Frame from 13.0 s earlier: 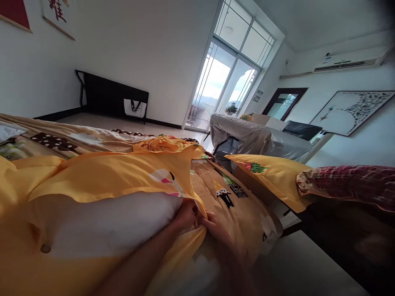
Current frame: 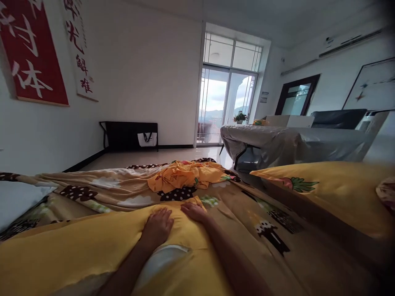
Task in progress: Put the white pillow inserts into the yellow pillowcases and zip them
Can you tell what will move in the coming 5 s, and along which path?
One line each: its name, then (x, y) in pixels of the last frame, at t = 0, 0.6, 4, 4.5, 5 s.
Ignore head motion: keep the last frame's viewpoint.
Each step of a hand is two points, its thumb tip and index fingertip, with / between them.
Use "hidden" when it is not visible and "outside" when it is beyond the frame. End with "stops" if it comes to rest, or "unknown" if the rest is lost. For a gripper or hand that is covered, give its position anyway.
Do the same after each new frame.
yellow pillowcase: (108, 245) (116, 245) (121, 233) (123, 233) (125, 229)
white pillow insert: (157, 261) (157, 261) hidden (95, 287) (100, 281)
left hand: (171, 222)/(171, 215) (172, 214)/(172, 208) unknown
right hand: (182, 210)/(181, 212) (178, 222)/(183, 221) (198, 211)/(188, 197) (198, 209)/(187, 200) (200, 210)/(198, 211)

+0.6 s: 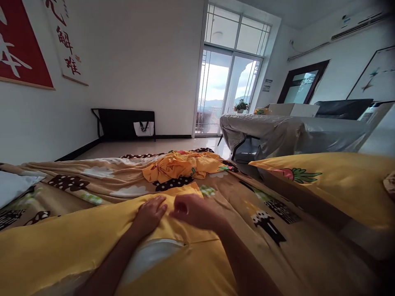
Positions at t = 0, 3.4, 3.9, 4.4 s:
yellow pillowcase: (105, 238) (108, 227) (109, 228) (111, 223)
white pillow insert: (151, 257) hidden (79, 284) (83, 278)
right hand: (172, 213)/(177, 212) (193, 202)/(183, 187) (193, 200)/(182, 191) (195, 200)/(193, 201)

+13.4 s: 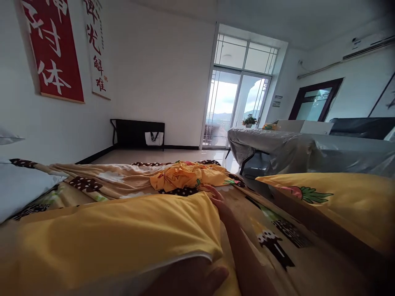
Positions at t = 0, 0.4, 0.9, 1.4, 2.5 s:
yellow pillowcase: (127, 234) (117, 233) (136, 281) (136, 283) (188, 290)
white pillow insert: (117, 284) outside outside hidden hidden
left hand: (218, 267)/(216, 260) (224, 285)/(218, 289) outside unknown
right hand: (206, 199)/(204, 187) (209, 192)/(209, 194) (205, 160)/(200, 159) (216, 150)/(205, 145) (260, 235)/(268, 257)

